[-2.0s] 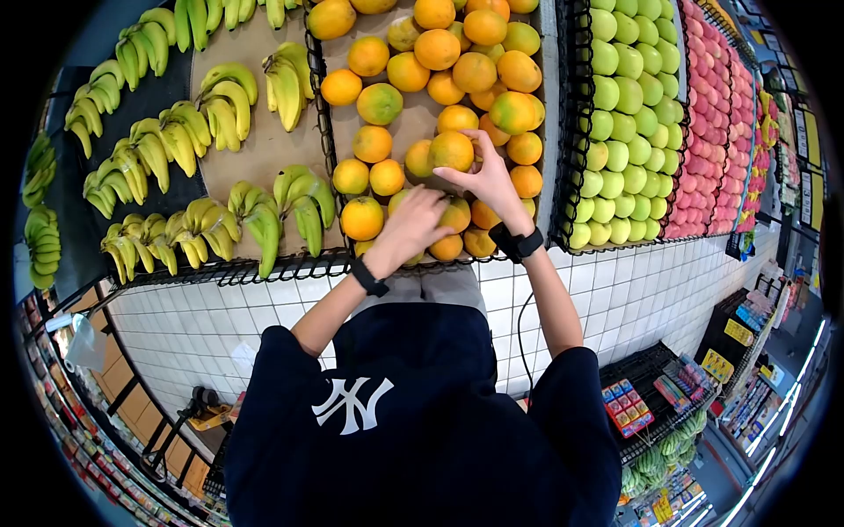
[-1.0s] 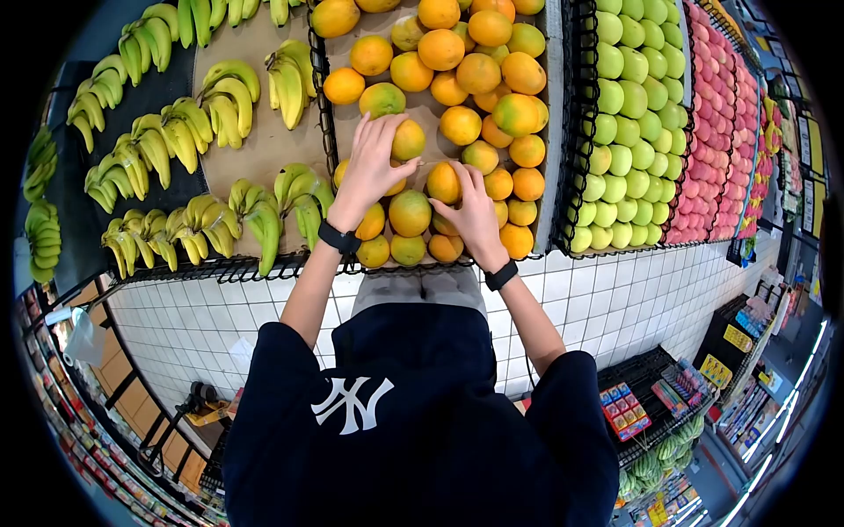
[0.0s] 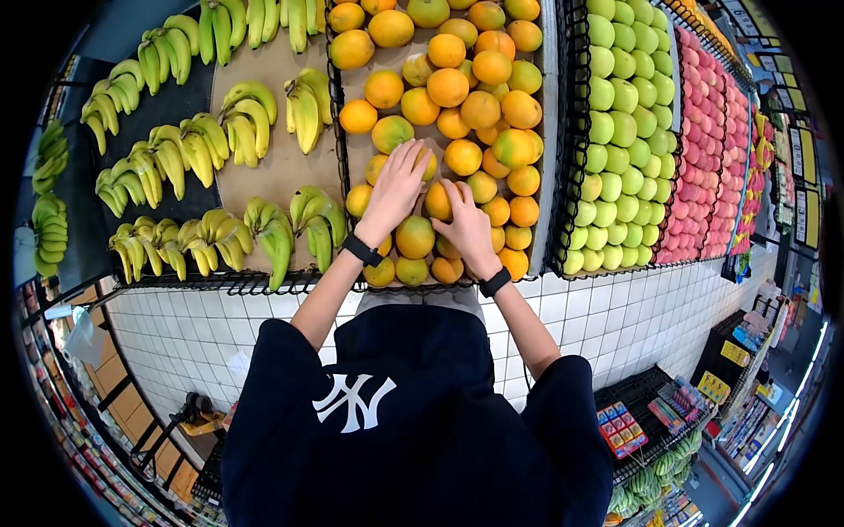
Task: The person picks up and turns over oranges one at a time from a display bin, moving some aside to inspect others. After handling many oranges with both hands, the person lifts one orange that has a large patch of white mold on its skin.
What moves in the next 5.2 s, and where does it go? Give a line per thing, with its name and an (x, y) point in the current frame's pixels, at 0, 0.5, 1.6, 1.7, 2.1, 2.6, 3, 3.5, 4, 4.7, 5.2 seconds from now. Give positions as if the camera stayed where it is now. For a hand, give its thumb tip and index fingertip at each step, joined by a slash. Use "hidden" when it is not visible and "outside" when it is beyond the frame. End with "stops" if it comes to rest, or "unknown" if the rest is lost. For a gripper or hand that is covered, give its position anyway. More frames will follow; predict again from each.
large orange: (440, 200) (440, 188) (407, 44) (406, 45) (405, 48) (390, 55) stops
greenish orange: (423, 163) (422, 159) (425, 172) (414, 163) (358, 108) (348, 86) (349, 86) (351, 85) (352, 85) hidden hidden
orange with green tinge: hidden hidden hidden hidden hidden hidden (420, 4) outside (444, 167) (448, 210) (445, 210)
left hand: (418, 178)/(429, 147) (398, 130)/(399, 101) (424, 187)/(433, 146) (418, 183)/(420, 137) (375, 118)/(347, 82) (354, 90)/(342, 66) (351, 100)/(338, 65) stops
right hand: (434, 217)/(445, 177) (428, 204)/(445, 164) (394, 59)/(402, 17) (396, 58)/(401, 17) (397, 63)/(402, 17) (381, 45)/(394, 14) (421, 20)/outside (414, 7)/outside (442, 179)/(461, 136) (435, 213)/(456, 189) (437, 205)/(457, 191)

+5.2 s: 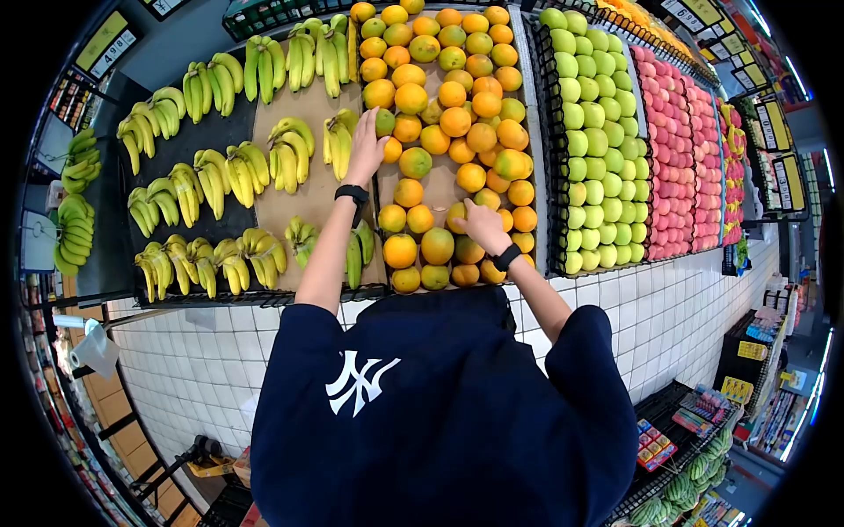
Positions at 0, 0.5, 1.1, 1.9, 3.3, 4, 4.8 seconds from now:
greenish orange: hidden (381, 122) (419, 189) (444, 201) stops
large yellow-green orange: (512, 165) (507, 164) (490, 178) (491, 186) (513, 142) stops
small yellowish orange: (487, 200) (487, 200) (487, 200) hidden (460, 183) (442, 170) (446, 172)
right hand: (453, 217)/(468, 205) (502, 174)/(517, 146) (483, 185)/(498, 160) (490, 202)/(492, 170) (523, 140)/(514, 135) stops

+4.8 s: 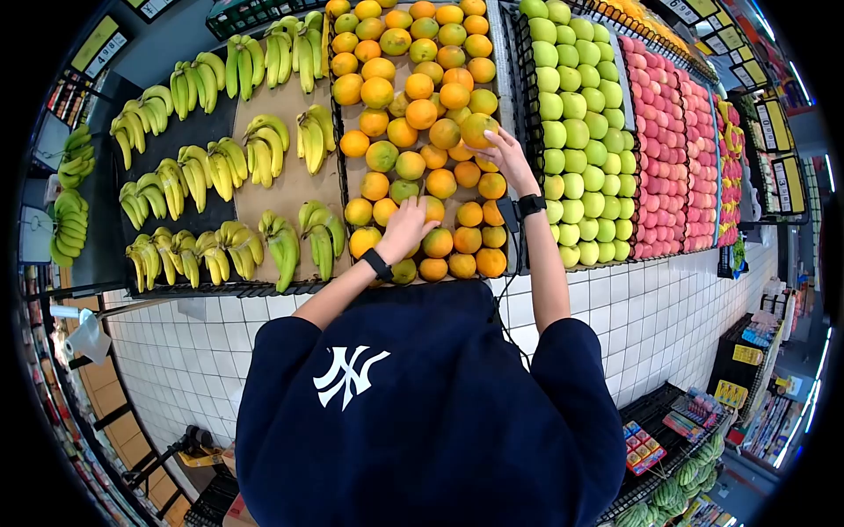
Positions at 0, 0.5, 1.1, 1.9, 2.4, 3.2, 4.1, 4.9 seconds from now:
yellow-orange orange: (440, 183) (440, 183) (440, 183) (444, 179) (430, 197) (439, 175) (353, 176) (354, 168)
small bright orange: (467, 173) (467, 173) (467, 173) (467, 173) (467, 173) (467, 173) (467, 173) (442, 189)
left hand: (436, 220)/(424, 194) (444, 218)/(421, 189) (447, 212)/(424, 190) (456, 190)/(435, 166) (443, 203)/(419, 189) (453, 189)/(438, 155) (386, 182)/(377, 158) (450, 207)/(440, 177)
right hand: (488, 128)/(479, 121) (489, 128)/(480, 120) (491, 129)/(481, 120) (493, 129)/(481, 122) (509, 121)/(486, 121) stops

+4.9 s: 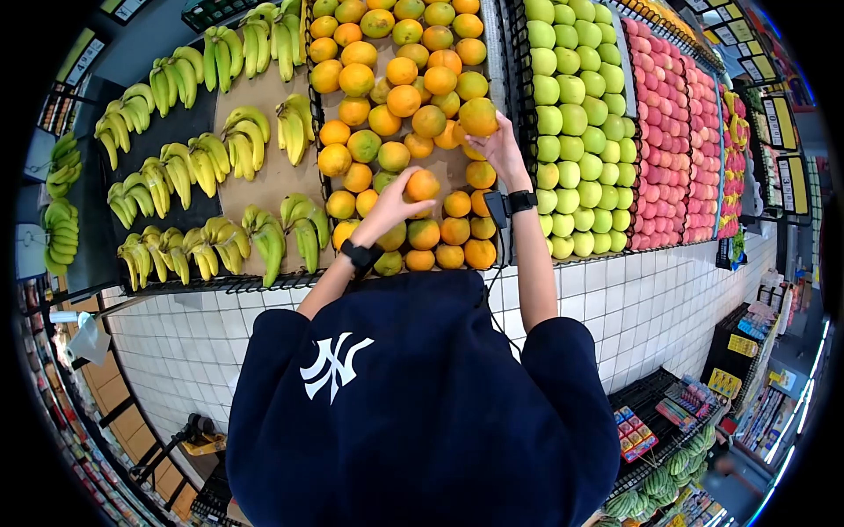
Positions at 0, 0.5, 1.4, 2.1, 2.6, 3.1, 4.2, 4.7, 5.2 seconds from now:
large yellow-green orange: (479, 117) (479, 119) (479, 119) (492, 144) (464, 175) (474, 178) (499, 176) (517, 183) (515, 183)
small bright orange: (422, 186) (407, 254) (407, 241) (427, 221) (423, 226) (394, 194) (374, 186) stops
left hand: (434, 201)/(424, 169) (420, 211)/(423, 200) (409, 260)/(413, 216) (431, 218)/(412, 190) (427, 222)/(410, 190) (403, 203)/(391, 171) (431, 190)/(433, 163) (458, 187)/(449, 162) (464, 180)/(446, 161)
right hand: (499, 108)/(475, 106) (498, 111)/(475, 107) (499, 112)/(477, 108) (505, 135)/(491, 121) (465, 159)/(465, 162) (486, 161)/(474, 167) (503, 174)/(500, 164) (521, 179)/(516, 172) (521, 179)/(516, 174)

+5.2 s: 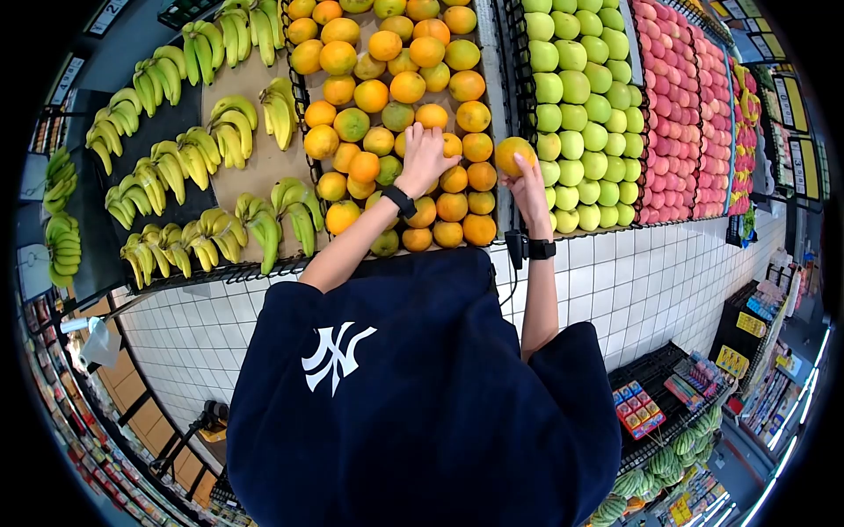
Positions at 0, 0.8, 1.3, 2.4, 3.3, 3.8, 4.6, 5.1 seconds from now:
large yellow-green orange: (513, 155) (501, 152) (505, 157) (492, 158) (481, 167) (486, 171) (473, 169) (479, 173)
left hand: (458, 154)/(438, 134) (432, 128)/(435, 105) (444, 131)/(438, 104) (444, 158)/(423, 150) (438, 129)/(423, 108) (442, 133)/(436, 104) (428, 183)/(421, 154) (420, 192)/(419, 165)
right hand: (518, 151)/(513, 146) (507, 145)/(503, 137) (511, 152)/(506, 145) (497, 152)/(495, 143) (477, 161)/(486, 147) (484, 165)/(492, 150) (465, 166)/(478, 149) (471, 169)/(484, 151)

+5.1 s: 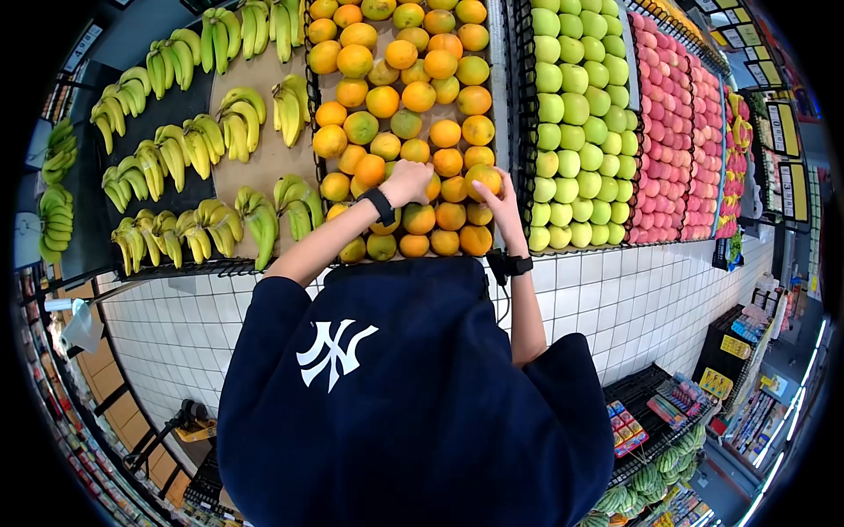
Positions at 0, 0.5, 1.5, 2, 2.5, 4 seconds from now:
small bright orange: (369, 170) (369, 170) (371, 169) (391, 170) (462, 129) (451, 108)
left hand: (422, 199)/(422, 173) (422, 199)/(426, 163) (380, 180)/(363, 149) (399, 185)/(384, 146) (422, 146)/(406, 108) (365, 148)/(360, 136)
right hand: (474, 179)/(487, 163) (466, 175)/(481, 157) (454, 184)/(482, 153) (412, 182)/(429, 147) (446, 138)/(471, 113) (426, 138)/(440, 117)

